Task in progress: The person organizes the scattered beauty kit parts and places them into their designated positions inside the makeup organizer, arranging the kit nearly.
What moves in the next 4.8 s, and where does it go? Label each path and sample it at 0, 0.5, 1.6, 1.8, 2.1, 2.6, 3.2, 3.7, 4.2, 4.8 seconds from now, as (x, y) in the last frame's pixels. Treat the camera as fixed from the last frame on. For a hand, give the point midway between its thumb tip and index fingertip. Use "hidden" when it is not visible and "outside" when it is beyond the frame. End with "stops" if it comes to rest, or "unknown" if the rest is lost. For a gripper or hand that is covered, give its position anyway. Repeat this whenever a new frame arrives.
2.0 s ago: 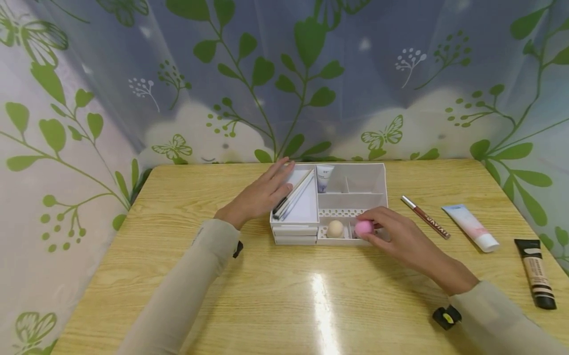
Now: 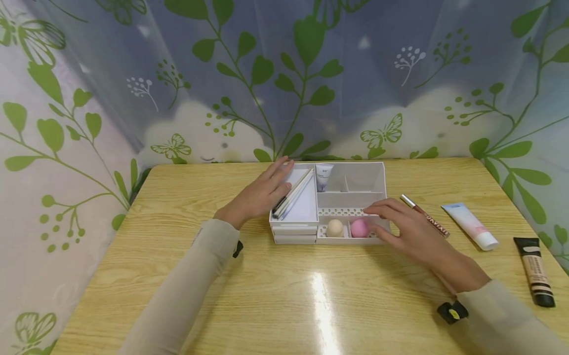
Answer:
slim pink tube with black cap: (444, 281) (444, 281) (444, 281) (444, 281) (444, 281) (442, 272) (442, 271) (436, 261) (420, 228) (409, 219)
right hand: (363, 219) (380, 213) (400, 229) (401, 235) (400, 239) (404, 242) (404, 241) (403, 232) (411, 211) (416, 206)

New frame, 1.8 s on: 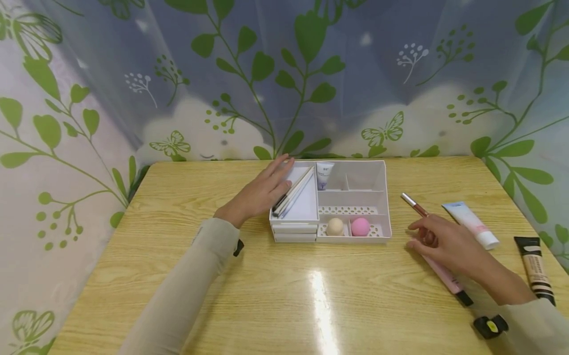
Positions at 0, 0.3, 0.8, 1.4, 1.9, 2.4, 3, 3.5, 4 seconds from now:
slim pink tube with black cap: (442, 272) (442, 272) (443, 272) (443, 271) (438, 261) (422, 228) (411, 218) (411, 217) (411, 208)
right hand: (401, 234) (400, 238) (404, 241) (405, 240) (404, 231) (412, 210) (417, 205) (410, 209) (410, 203)

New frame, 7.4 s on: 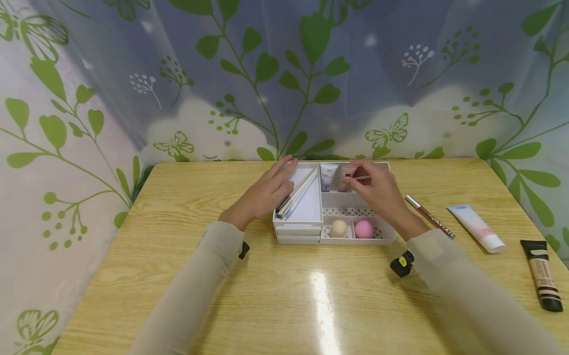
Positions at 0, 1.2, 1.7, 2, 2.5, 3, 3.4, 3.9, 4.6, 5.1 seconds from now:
red lip gloss with silver cap: (430, 217) (430, 217) (430, 217) (430, 217) (430, 217) (430, 217) (430, 217) (434, 214) (428, 211) (442, 199)
right hand: (342, 174) (346, 171) (368, 168) (385, 173) (414, 175) (424, 183) (418, 196) (412, 205) (409, 207) (409, 194)

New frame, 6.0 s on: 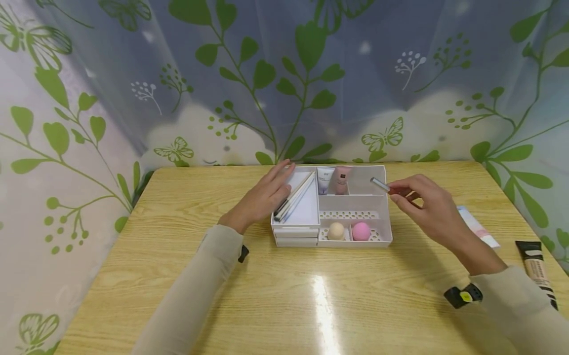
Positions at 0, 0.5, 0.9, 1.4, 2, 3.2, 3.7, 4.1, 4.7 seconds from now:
red lip gloss with silver cap: (393, 192) (371, 200) (357, 205) (350, 210) (347, 214) stops
right hand: (384, 193) (363, 201) (351, 206) (345, 210) (342, 215) (342, 214) (346, 210) (361, 202) (386, 199)

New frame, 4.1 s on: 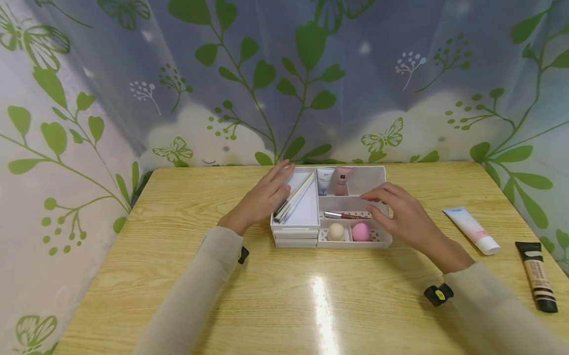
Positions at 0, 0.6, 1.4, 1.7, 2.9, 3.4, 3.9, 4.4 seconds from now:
white, blue and pink cream tube: (472, 231) (472, 231) (472, 231) (472, 231) (466, 229) (466, 229) (465, 225) (464, 221)
right hand: (361, 203) (386, 200) (417, 194) (430, 193) (445, 208) (445, 211) (449, 213) (449, 213)

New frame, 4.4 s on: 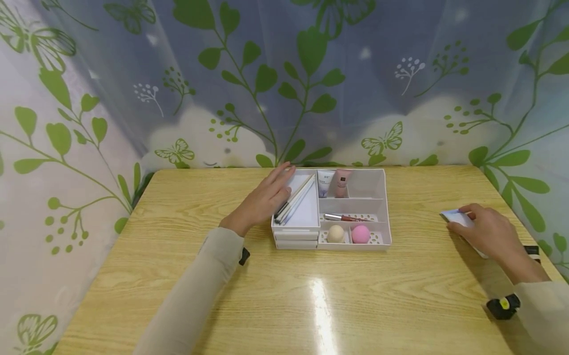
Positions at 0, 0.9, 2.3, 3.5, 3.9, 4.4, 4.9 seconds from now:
white, blue and pink cream tube: (462, 224) (459, 215) (454, 218) (443, 208) (439, 205) (436, 196) (430, 192)
right hand: (448, 215) (449, 193) (444, 204) (436, 197) (433, 194) (430, 183) (424, 179)

